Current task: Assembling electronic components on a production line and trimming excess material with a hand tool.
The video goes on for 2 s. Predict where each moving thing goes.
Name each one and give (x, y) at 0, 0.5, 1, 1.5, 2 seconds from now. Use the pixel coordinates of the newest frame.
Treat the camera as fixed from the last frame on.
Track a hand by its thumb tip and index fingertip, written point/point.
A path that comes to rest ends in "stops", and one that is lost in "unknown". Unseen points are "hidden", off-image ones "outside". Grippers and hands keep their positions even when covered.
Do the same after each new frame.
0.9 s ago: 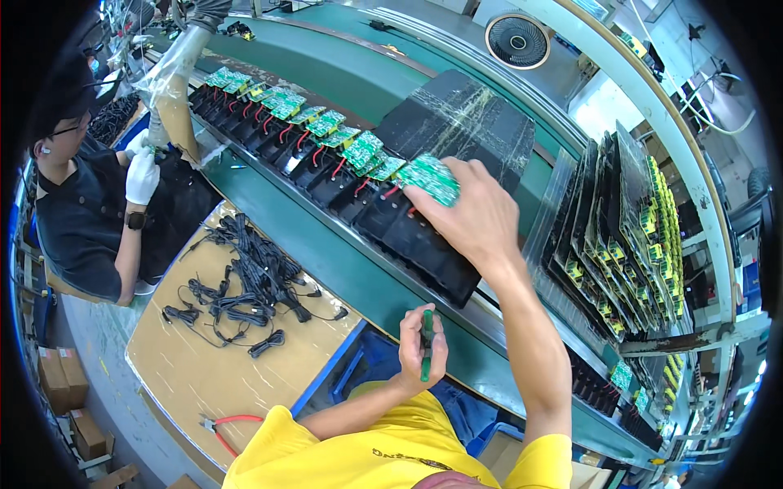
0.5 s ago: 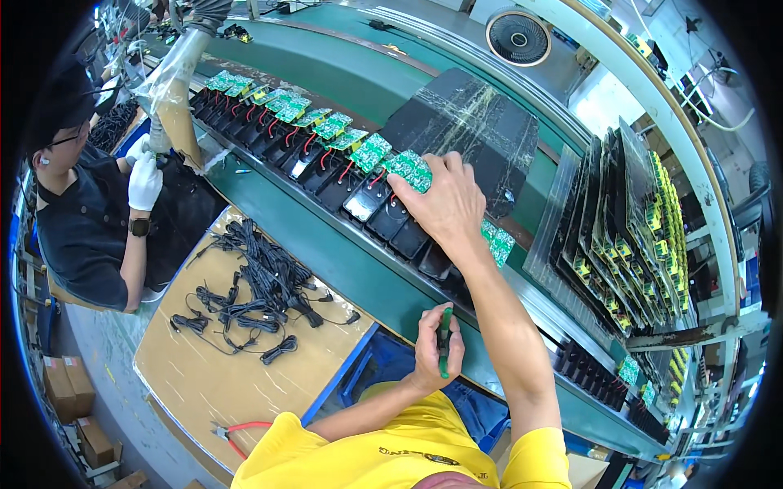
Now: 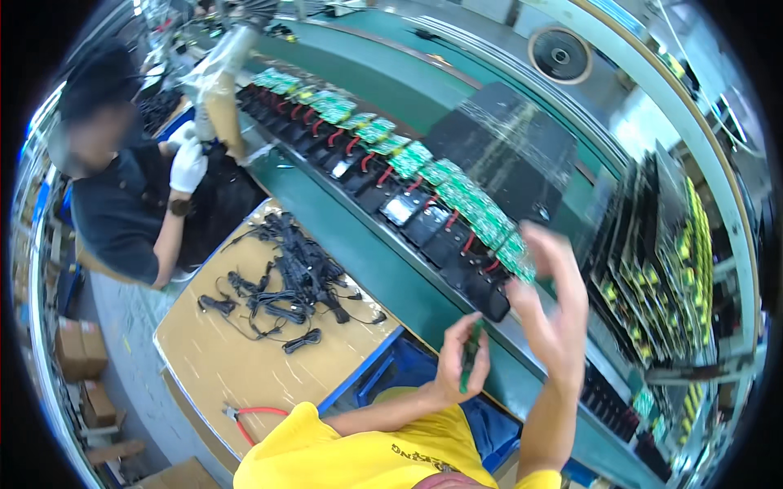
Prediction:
green-handled cutting tool: (470, 355) (596, 412) (627, 472) hidden hidden
left hand: (484, 350)/(475, 313) (540, 432)/(573, 382) (533, 431)/(550, 430) (530, 424)/(542, 425) (538, 429)/(548, 430)
right hand: (493, 291)/(518, 226) (580, 428)/(609, 392) (656, 450)/(653, 450) (646, 457)/(647, 458) (646, 459)/(650, 457)

